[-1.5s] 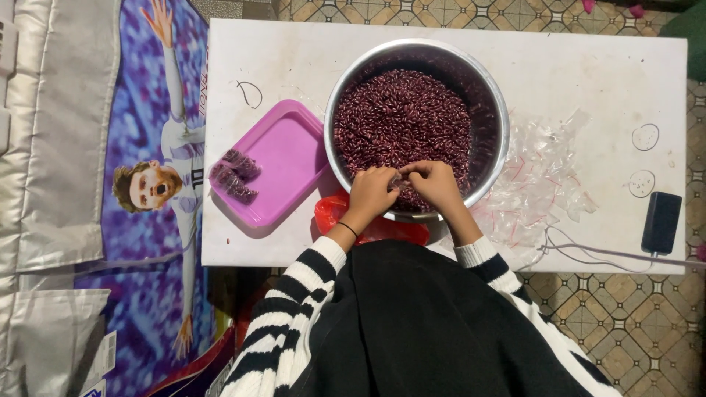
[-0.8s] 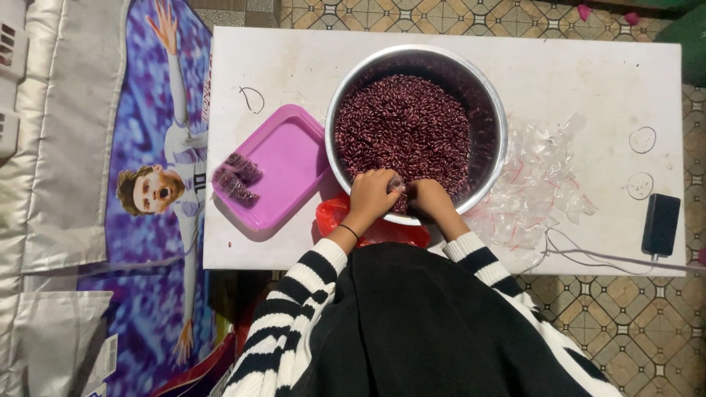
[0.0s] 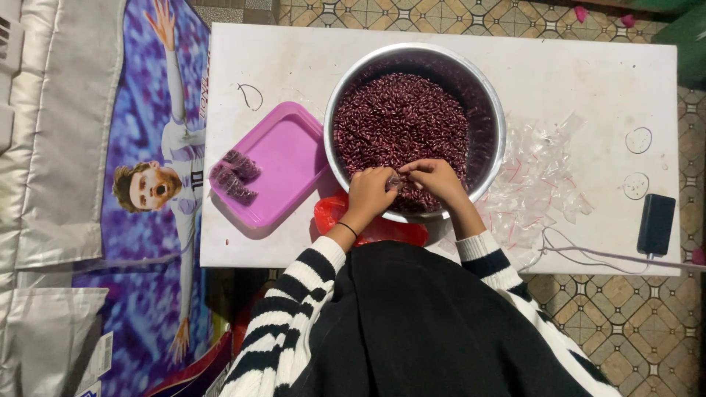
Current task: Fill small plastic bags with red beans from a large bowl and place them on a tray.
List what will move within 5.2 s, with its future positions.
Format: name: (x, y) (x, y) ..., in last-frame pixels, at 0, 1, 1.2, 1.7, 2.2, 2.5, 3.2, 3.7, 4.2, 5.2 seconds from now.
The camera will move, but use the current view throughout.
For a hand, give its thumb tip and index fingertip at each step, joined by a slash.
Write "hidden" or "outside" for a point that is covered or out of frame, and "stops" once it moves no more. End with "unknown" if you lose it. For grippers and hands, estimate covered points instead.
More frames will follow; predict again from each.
right hand: (411, 178)/(402, 169) (412, 198)/(411, 192) (409, 183)/(409, 175) (406, 178)/(395, 173) (413, 176)/(410, 168) (419, 200)/(416, 193) (401, 183)/(395, 174) (404, 183)/(394, 169) (412, 206)/(406, 200) (403, 186)/(398, 175)

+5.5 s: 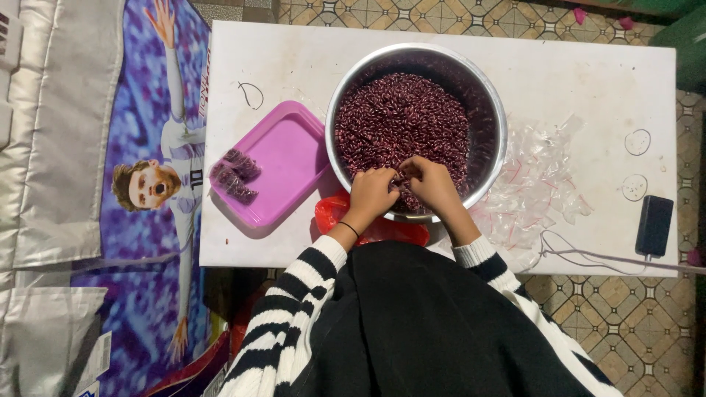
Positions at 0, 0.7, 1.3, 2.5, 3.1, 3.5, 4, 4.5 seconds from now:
small clear plastic bag for beans: (395, 181) (395, 179) (395, 176) (388, 174) (335, 161) (248, 181) stops
left hand: (396, 191)/(395, 181) (397, 187)/(395, 179) (392, 189)/(393, 171) (397, 186)/(392, 166) (339, 150)/(340, 151) (264, 170)/(259, 172) (238, 173)/(234, 175) (241, 169)/(233, 173)
right hand: (411, 181)/(401, 167) (404, 193)/(405, 185) (402, 183)/(396, 171) (390, 177)/(394, 171) (393, 172)/(392, 159) (382, 196)/(381, 181) (381, 198)/(378, 185) (387, 199)/(383, 187)

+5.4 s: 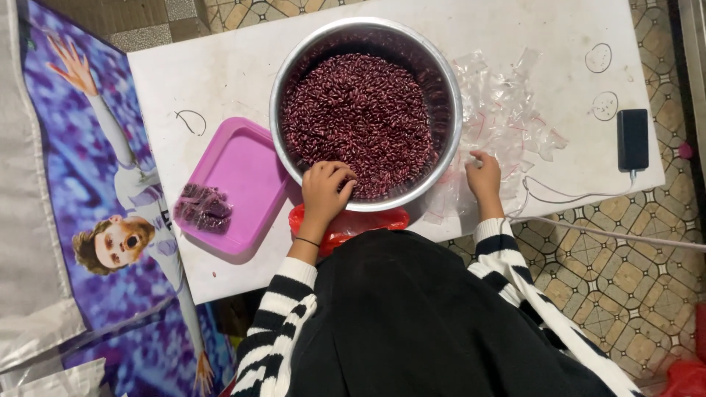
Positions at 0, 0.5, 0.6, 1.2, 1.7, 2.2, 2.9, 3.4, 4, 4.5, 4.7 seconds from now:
small clear plastic bag for beans: hidden (473, 148) (474, 148) (389, 136) (375, 149) (365, 158) (368, 177) (367, 172) (362, 170) (348, 164) (350, 164)
left hand: (355, 182)/(353, 176) (351, 182)/(351, 176) (351, 182)/(351, 175) (383, 164)/(377, 158) (372, 165)/(371, 157) (372, 185)/(366, 144) (374, 188)/(368, 166) (356, 179)/(360, 160) (371, 176)/(364, 158) (362, 167)/(347, 152) (361, 169)/(349, 155)
right hand: (467, 162)/(471, 152) (466, 154)/(472, 154) (470, 150)/(473, 152) (399, 148)/(404, 150) (368, 171)/(375, 168) (372, 167)/(379, 167) (369, 172)/(381, 159) (372, 170)/(384, 153) (373, 158)/(378, 149) (366, 167)/(364, 145) (369, 168)/(368, 157)

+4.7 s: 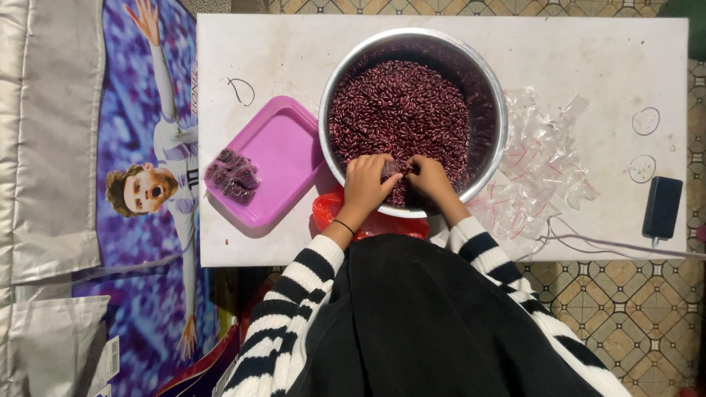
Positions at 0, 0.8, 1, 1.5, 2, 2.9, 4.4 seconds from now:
right hand: (404, 177)/(406, 166) (419, 166)/(402, 157) (419, 166)/(401, 148) (414, 163)/(408, 142) (404, 182)/(405, 175) (415, 163)/(399, 152) (399, 192)/(396, 180)

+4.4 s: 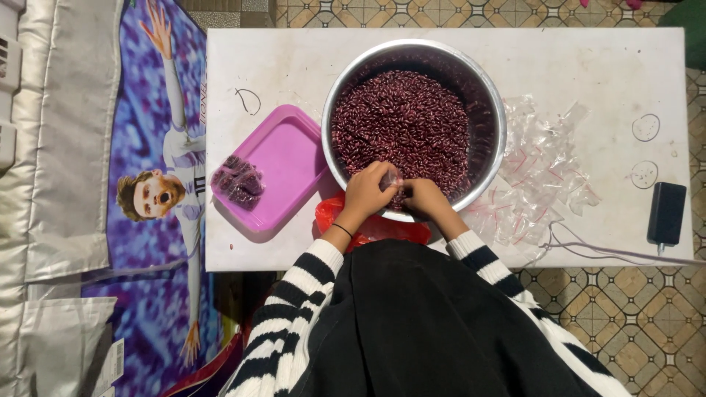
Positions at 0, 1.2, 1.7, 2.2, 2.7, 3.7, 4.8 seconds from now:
right hand: (402, 203)/(399, 191) (411, 174)/(399, 152) (403, 201)/(406, 193) (405, 175)/(405, 165) (408, 174)/(396, 158) (417, 204)/(414, 197) (414, 189)/(415, 189)

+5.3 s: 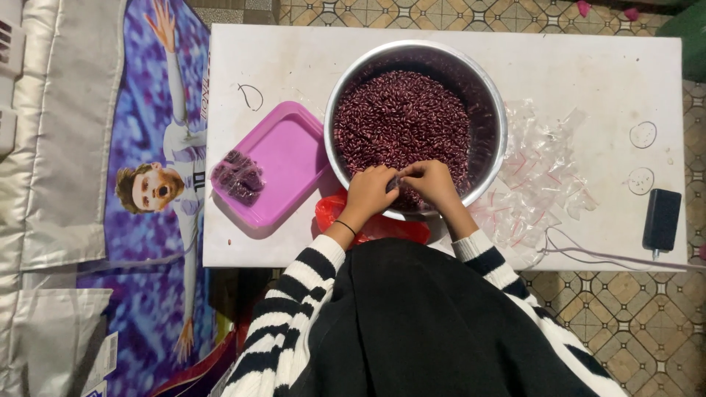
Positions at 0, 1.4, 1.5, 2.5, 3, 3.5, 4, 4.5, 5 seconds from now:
small clear plastic bag for beans: (395, 181) (399, 178) (399, 178) (396, 180) (395, 179) (397, 176) (393, 176) (394, 167) (387, 168)
left hand: (399, 191)/(396, 177) (403, 186)/(395, 176) (404, 188)/(396, 176) (399, 190)/(394, 176) (400, 187)/(396, 174) (400, 187)/(395, 175) (397, 188)/(395, 170) (390, 184)/(392, 169) (396, 171)/(396, 154)
right hand: (401, 181)/(399, 174) (414, 181)/(412, 171) (412, 180)/(411, 168) (409, 183)/(401, 162) (414, 201)/(414, 188) (409, 178)/(407, 169) (401, 180)/(398, 166) (402, 167)/(403, 163) (398, 168)/(398, 163)

